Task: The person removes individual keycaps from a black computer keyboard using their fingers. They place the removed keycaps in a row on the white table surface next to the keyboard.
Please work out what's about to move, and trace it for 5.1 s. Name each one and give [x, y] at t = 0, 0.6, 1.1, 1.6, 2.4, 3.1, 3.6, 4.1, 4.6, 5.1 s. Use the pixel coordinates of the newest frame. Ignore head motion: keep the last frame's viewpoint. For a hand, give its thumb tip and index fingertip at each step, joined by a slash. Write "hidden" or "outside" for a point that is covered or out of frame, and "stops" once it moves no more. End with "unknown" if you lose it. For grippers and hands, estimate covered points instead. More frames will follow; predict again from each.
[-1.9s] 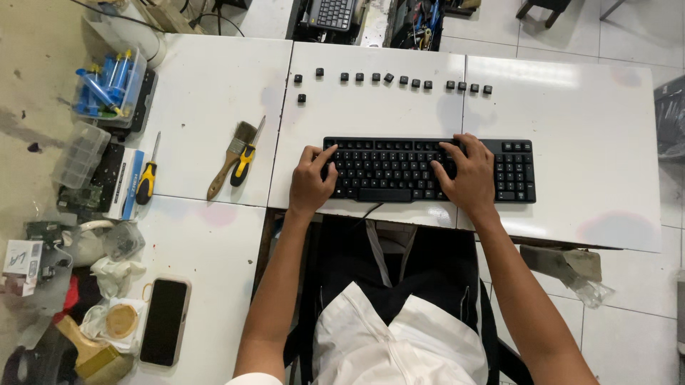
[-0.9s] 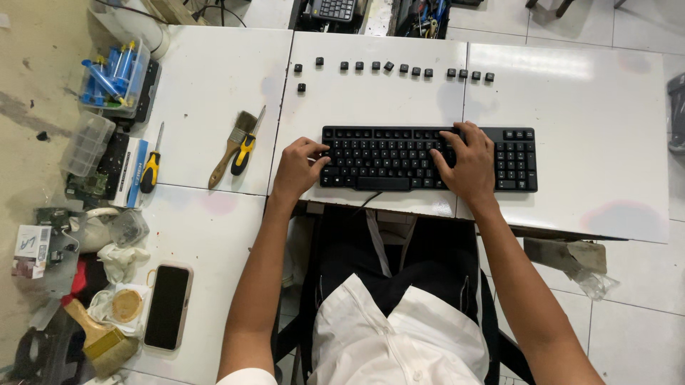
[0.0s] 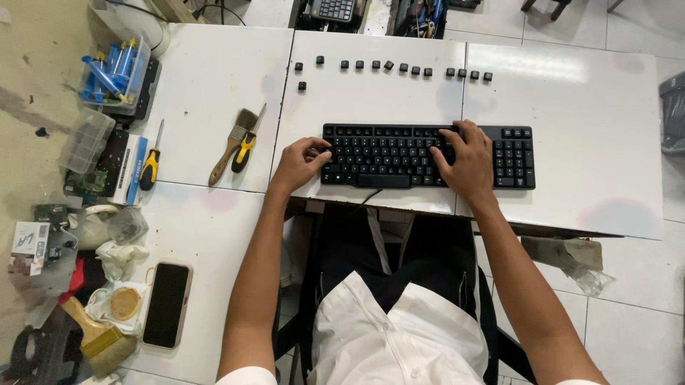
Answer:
left hand: [330, 154]/[329, 144] [324, 147]/[334, 131] [327, 154]/[329, 141] [330, 153]/[330, 145] [338, 146]/[334, 133] [331, 149]/[340, 137] [318, 153]/[339, 133] [325, 157]/[329, 139] [327, 158]/[330, 150] [325, 160]/[327, 156]
right hand: [432, 148]/[441, 132] [432, 148]/[442, 131] [436, 146]/[442, 131] [489, 134]/[472, 129] [489, 134]/[472, 132] [488, 135]/[471, 134] [486, 134]/[469, 134] [484, 134]/[468, 135] stops

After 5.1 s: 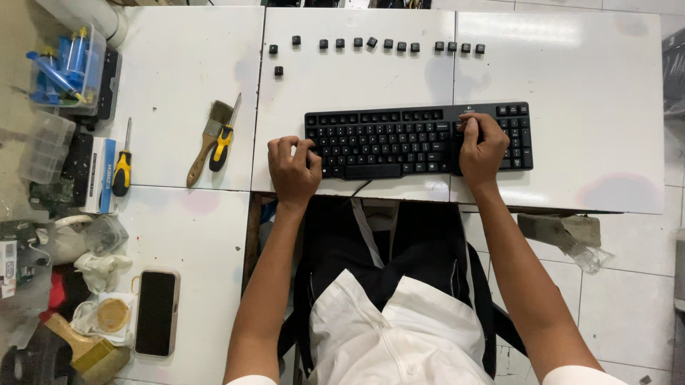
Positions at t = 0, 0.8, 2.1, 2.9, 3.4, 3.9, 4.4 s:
left hand: [309, 153]/[311, 148] [314, 149]/[313, 146] [310, 133]/[310, 128] [308, 140]/[308, 132] [309, 139]/[308, 132] [311, 148]/[308, 139] [310, 153]/[309, 144]

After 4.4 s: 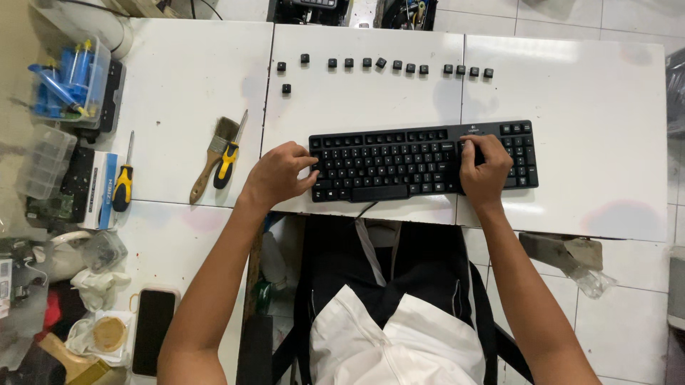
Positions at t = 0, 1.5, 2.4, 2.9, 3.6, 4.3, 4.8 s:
black keycap: hidden hidden hidden [317, 154] [299, 129] [307, 120] [307, 120]
left hand: [317, 173]/[315, 163] [315, 168]/[315, 167] [329, 168]/[326, 153] [325, 153]/[320, 148] [298, 126]/[300, 122] [299, 126]/[303, 121] [304, 118]/[300, 124]
right hand: [471, 139]/[460, 139] [466, 140]/[458, 141] [430, 145]/[430, 143] stops

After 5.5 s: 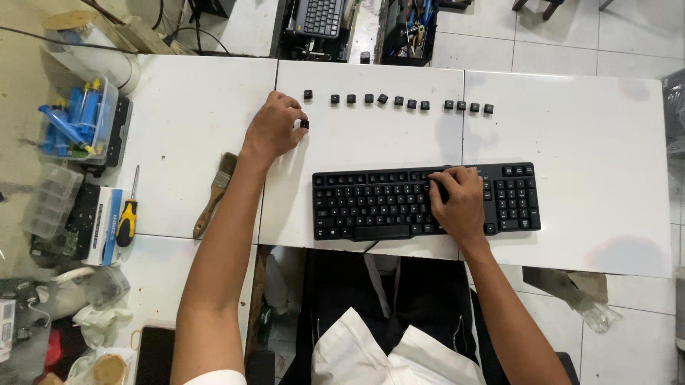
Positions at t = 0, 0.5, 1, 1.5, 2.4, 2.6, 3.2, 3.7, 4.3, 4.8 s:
black keycap: hidden hidden hidden hidden [317, 158] [316, 158] [322, 120] stops
left hand: [301, 133]/[303, 120] [300, 130]/[301, 120] [304, 130]/[305, 112] [336, 199]/[337, 191] [315, 155]/[317, 150] [311, 158]/[311, 147] [319, 127]/[321, 115] stops

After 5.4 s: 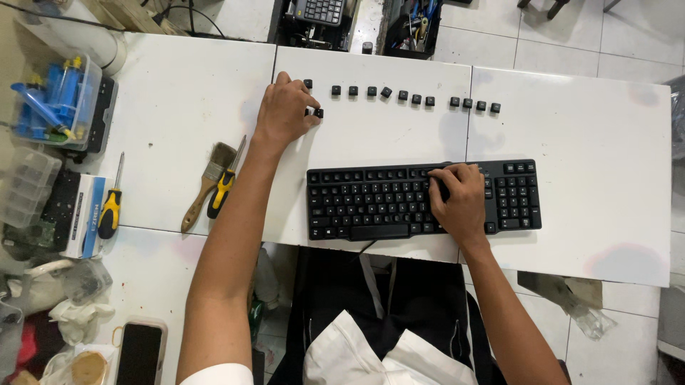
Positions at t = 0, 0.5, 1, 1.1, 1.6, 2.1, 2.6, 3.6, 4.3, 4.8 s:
black keycap: hidden hidden hidden hidden hidden [327, 163] [334, 113] stops
left hand: [314, 121]/[317, 107] [350, 194]/[343, 176] [349, 197]/[342, 189] [350, 195]/[343, 193] [349, 189]/[342, 164] [332, 171]/[318, 124] [283, 165]/[286, 159] [283, 163]/[285, 157] [327, 166]/[321, 161] [326, 166]/[315, 161]
right hand: [435, 178]/[430, 176] [432, 178]/[429, 175] [432, 178]/[429, 175] [433, 181]/[431, 177] [367, 201]/[360, 175] [333, 174]/[325, 159] [330, 120]/[331, 107] [330, 120]/[328, 102] [354, 189]/[354, 181] [357, 192]/[360, 190]

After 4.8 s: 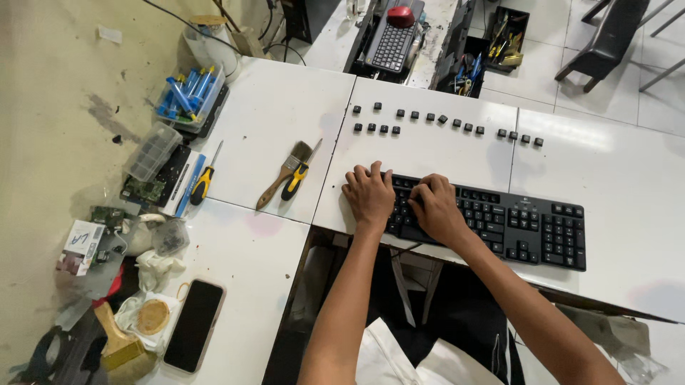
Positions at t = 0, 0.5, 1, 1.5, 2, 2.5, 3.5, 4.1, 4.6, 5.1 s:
black keycap: hidden [425, 161] [423, 152] [409, 132] stops
black keycap: hidden hidden hidden hidden hidden hidden hidden [429, 155] [420, 134] [420, 134]
right hand: [412, 199]/[416, 197] [424, 159]/[426, 157] [423, 157]/[423, 147] [409, 137]/[409, 127] [410, 137]/[410, 127] [409, 139]/[408, 127] [423, 188]/[425, 185] [428, 161]/[431, 146] [422, 139]/[424, 130] [421, 139]/[423, 130]

